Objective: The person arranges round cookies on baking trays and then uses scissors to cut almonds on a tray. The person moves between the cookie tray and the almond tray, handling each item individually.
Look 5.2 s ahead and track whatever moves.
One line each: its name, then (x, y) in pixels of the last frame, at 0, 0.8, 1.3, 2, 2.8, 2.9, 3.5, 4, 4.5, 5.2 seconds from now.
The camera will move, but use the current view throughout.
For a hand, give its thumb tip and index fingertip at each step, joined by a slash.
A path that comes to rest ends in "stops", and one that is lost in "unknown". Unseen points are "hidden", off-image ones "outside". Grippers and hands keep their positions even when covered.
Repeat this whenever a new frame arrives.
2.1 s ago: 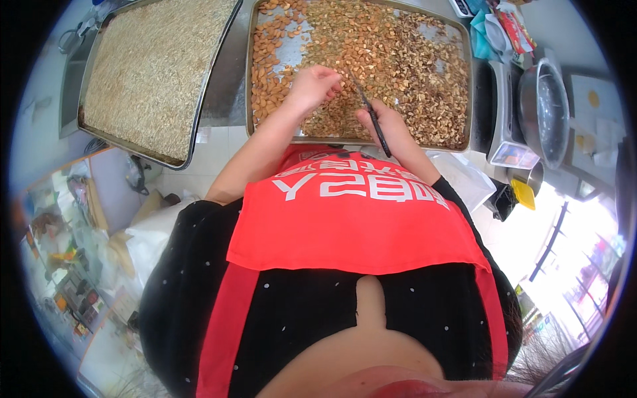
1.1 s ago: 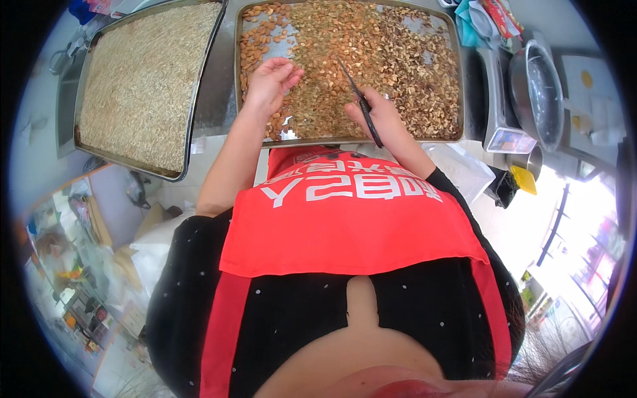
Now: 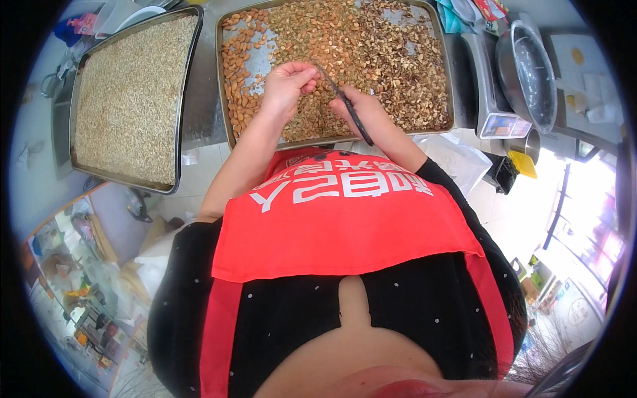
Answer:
black-handled scissors: (342, 97) (350, 95) (342, 97) (351, 100) (356, 101) (354, 99) (350, 84) (347, 92) (350, 95) (351, 98)
small handful of almonds: hidden hidden hidden hidden hidden hidden (284, 51) (316, 61) (319, 64) (320, 66)
left hand: (311, 69)/(313, 68) (302, 66)/(309, 63) (303, 64)/(305, 63) (302, 62)/(300, 59) (256, 47)/(255, 45) (252, 44)/(250, 45) (281, 49)/(285, 48) (317, 61)/(315, 58) (320, 64)/(319, 62) (319, 66)/(319, 67)
right hand: (328, 107)/(342, 106) (334, 100)/(348, 100) (326, 114)/(346, 101) (336, 106)/(350, 105) (343, 110)/(354, 106) (340, 107)/(351, 104) (334, 100)/(352, 92) (332, 103)/(348, 97) (334, 98)/(347, 105) (334, 107)/(351, 103)

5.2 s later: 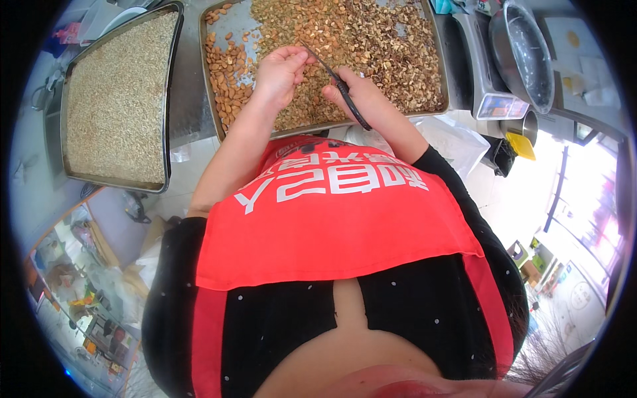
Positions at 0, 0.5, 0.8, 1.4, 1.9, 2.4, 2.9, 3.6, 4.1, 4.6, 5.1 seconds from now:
small handful of almonds: (306, 52) (306, 53) (292, 76) (291, 67) (302, 51) (303, 52) (287, 75) (303, 51) (308, 53) (307, 58) (306, 63)
left hand: (305, 51)/(305, 52) (306, 50)/(307, 51) (296, 51)/(304, 52) (289, 52)/(299, 50) (298, 50)/(301, 49) (305, 53)/(305, 52) (288, 61)/(295, 56) (298, 53)/(303, 52) (308, 53)/(309, 53) (306, 57)/(308, 57) (303, 61)/(305, 62)

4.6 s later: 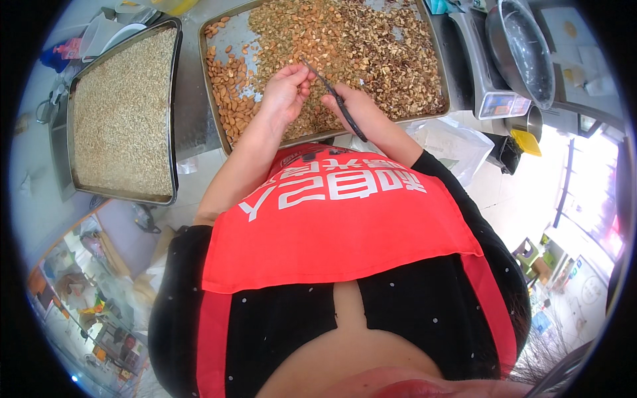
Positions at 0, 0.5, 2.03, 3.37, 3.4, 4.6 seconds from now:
black-handled scissors: (335, 97) (332, 97) (340, 90) (341, 83) stops
left hand: (304, 68)/(306, 67) (302, 71)/(304, 72) (292, 61)/(294, 59) (293, 65)/(301, 63) stops
right hand: (321, 100)/(334, 105) (320, 100)/(332, 105) (323, 99)/(340, 95) (327, 89)/(339, 93) stops

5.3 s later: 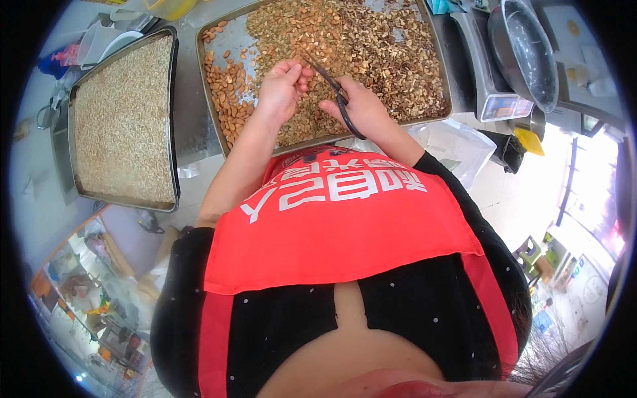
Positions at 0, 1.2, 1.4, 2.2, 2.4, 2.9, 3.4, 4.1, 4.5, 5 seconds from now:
black-handled scissors: (337, 89) (340, 80) (338, 84) (352, 90) (347, 89) (334, 98) (325, 97) (335, 100) stops
small handful of almonds: (301, 63) (296, 63) (299, 63) (289, 77) (295, 71) (283, 64) (293, 57) (298, 64) (301, 68) (301, 72)
left hand: (297, 65)/(303, 63) (295, 65)/(298, 59) (298, 66)/(303, 62) (289, 69)/(296, 63) (291, 69)/(297, 61) (277, 59)/(275, 51) (292, 59)/(285, 54) (297, 64)/(293, 60) (298, 66)/(294, 64) (298, 72)/(295, 68)
right hand: (322, 107)/(339, 91) (330, 100)/(342, 70) (325, 100)/(343, 83) (335, 92)/(345, 92) (332, 94)/(342, 94) (321, 108)/(331, 110) (317, 105)/(322, 118) (319, 103)/(330, 112) stops

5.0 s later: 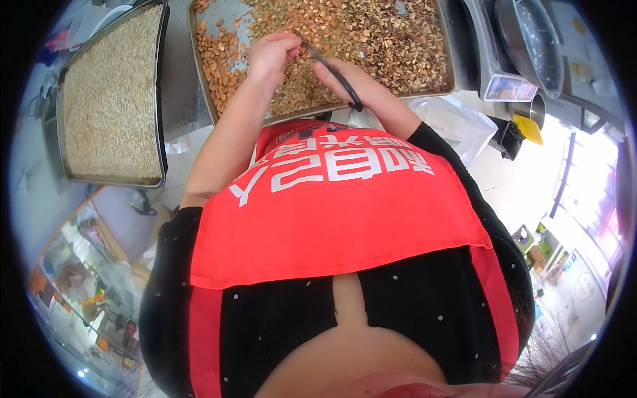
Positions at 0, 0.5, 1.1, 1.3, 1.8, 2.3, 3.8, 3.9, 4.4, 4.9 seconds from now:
black-handled scissors: (329, 68) (353, 58) (351, 67) (339, 72) (334, 69) (336, 64) (322, 75) (320, 76) (333, 66) (338, 60)
small handful of almonds: (299, 39) (311, 54) (299, 51) (303, 44) (299, 45) (296, 43) (290, 50) (291, 52) hidden hidden
left hand: (295, 38)/(292, 35) (306, 58)/(311, 55) (297, 51)/(300, 48) (300, 47)/(296, 41) (298, 45)/(280, 36) (294, 41)/(279, 31) (289, 51)/(273, 41) (291, 52)/(274, 42) (231, 51)/(236, 33) (230, 45)/(233, 39)
right hand: (313, 67)/(323, 81) (334, 53)/(341, 65) (334, 68)/(344, 72) (320, 83)/(340, 77) (317, 85)/(336, 74) (322, 69)/(333, 69) (309, 83)/(319, 80) (308, 83)/(319, 84) (317, 73)/(329, 73) (323, 67)/(334, 67)

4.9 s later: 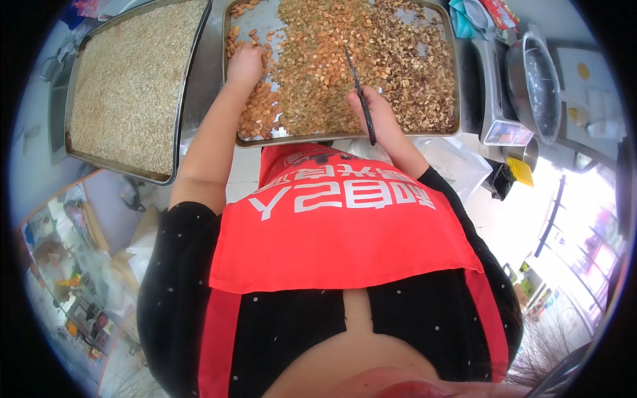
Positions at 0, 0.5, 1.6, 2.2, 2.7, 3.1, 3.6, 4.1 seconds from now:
small handful of almonds: hidden (263, 57) (330, 65) (317, 72) (319, 76) (322, 70) (321, 60) (324, 55)
left hand: (256, 58)/(261, 52) (257, 53)/(262, 48) (329, 64)/(329, 62) (319, 66)/(325, 61) (319, 66)/(330, 61) (323, 67)/(330, 60) (315, 62)/(317, 56) (321, 56)/(318, 50)
right hand: (346, 97)/(354, 98) (349, 93)/(350, 98) (339, 107)/(357, 101) (350, 93)/(363, 97) (349, 95)/(359, 98) (350, 96)/(359, 98) (344, 107)/(360, 104) (342, 109)/(362, 86)

